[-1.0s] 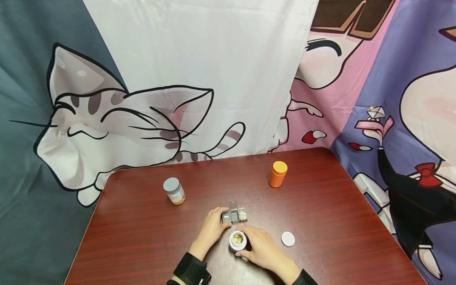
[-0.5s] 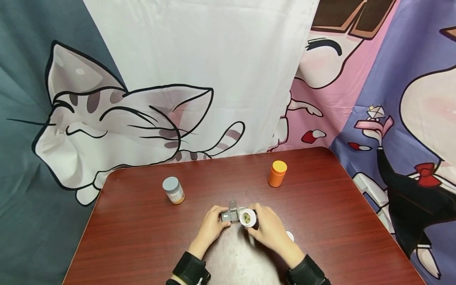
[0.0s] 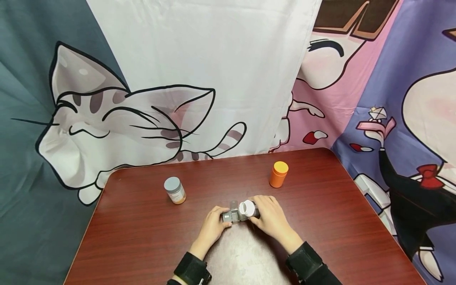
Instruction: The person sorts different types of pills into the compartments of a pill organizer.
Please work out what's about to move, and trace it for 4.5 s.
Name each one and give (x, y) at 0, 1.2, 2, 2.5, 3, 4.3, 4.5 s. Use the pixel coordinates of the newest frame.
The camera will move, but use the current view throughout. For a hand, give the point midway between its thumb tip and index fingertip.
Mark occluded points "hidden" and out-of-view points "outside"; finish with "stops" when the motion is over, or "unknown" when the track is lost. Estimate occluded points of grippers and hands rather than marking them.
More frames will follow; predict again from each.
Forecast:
dark pill bottle with white neck: (250, 210) (245, 211) (241, 212) stops
right hand: (243, 210) (239, 210) (236, 207) (234, 207) (234, 206) (231, 208) (230, 208)

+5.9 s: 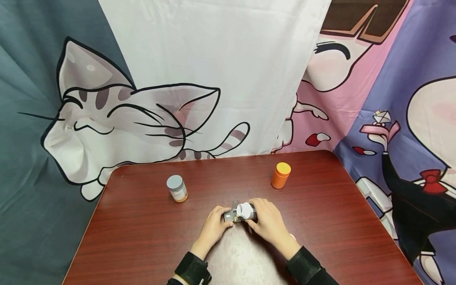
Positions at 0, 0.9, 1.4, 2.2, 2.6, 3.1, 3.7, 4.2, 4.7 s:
dark pill bottle with white neck: (249, 212) (241, 246) (240, 247) (239, 247) (239, 247) (239, 246) (240, 246) (238, 249) (238, 250)
white bottle cap: (293, 237) (293, 237) (293, 237) (288, 240) (289, 238) (284, 236) (256, 233) (242, 239) (240, 243)
left hand: (226, 216) (226, 216) (218, 219) (237, 244) stops
right hand: (242, 212) (233, 245) (236, 245) (276, 239) (280, 239) (273, 236) (249, 236) (237, 246) (232, 243)

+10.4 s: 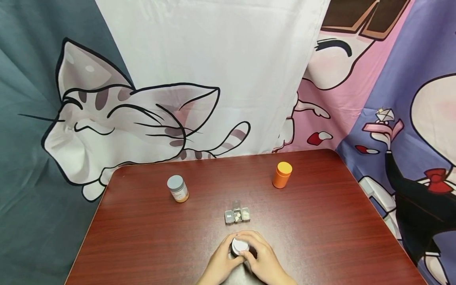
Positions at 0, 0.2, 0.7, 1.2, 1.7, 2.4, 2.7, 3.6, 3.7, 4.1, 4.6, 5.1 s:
dark pill bottle with white neck: (239, 251) (238, 252) (218, 232) (208, 200) (208, 191) stops
white bottle cap: (240, 245) (240, 245) (219, 225) (208, 193) (209, 185) stops
left hand: (239, 244) (238, 244) (217, 225) (205, 194) (204, 186) (201, 186) (199, 188) (196, 202) (196, 202) (212, 208) (227, 214) (226, 217)
right hand: (232, 245) (233, 245) (242, 244) (242, 247) (242, 248) (241, 249) (241, 249) (241, 250) (241, 250) (238, 237) (235, 217) (233, 203)

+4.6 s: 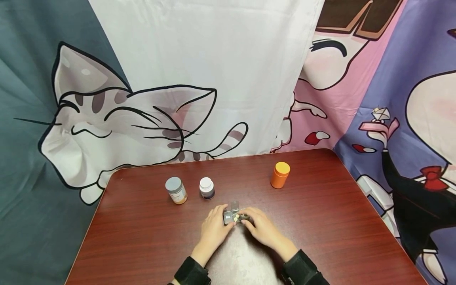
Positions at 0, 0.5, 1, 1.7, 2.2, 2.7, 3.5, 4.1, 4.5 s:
clear three-compartment pill organizer: (236, 216) (235, 216) (235, 217) (230, 217) (224, 218) (224, 218) (231, 217) stops
left hand: (226, 215) (225, 218) (225, 218) (224, 218) (222, 218) (222, 219) (220, 219) (189, 203) (169, 194)
right hand: (234, 218) (232, 204) (230, 220) (227, 221) (223, 219) (223, 219) (220, 200) (228, 217) (231, 220)

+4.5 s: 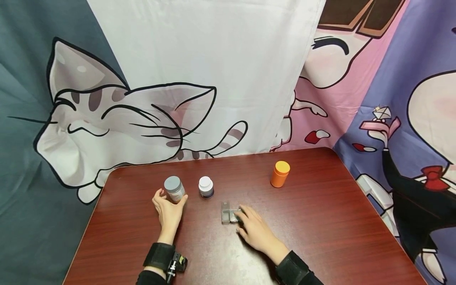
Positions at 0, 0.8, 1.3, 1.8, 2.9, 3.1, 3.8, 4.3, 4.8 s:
pill bottle with gray-blue cap: (175, 189) (176, 196) (197, 221) (229, 238) (238, 241) stops
left hand: (168, 193) (172, 195) (195, 220) (227, 237) (236, 240) stops
right hand: (230, 220) (233, 222) (238, 232) (242, 230) (228, 238) stops

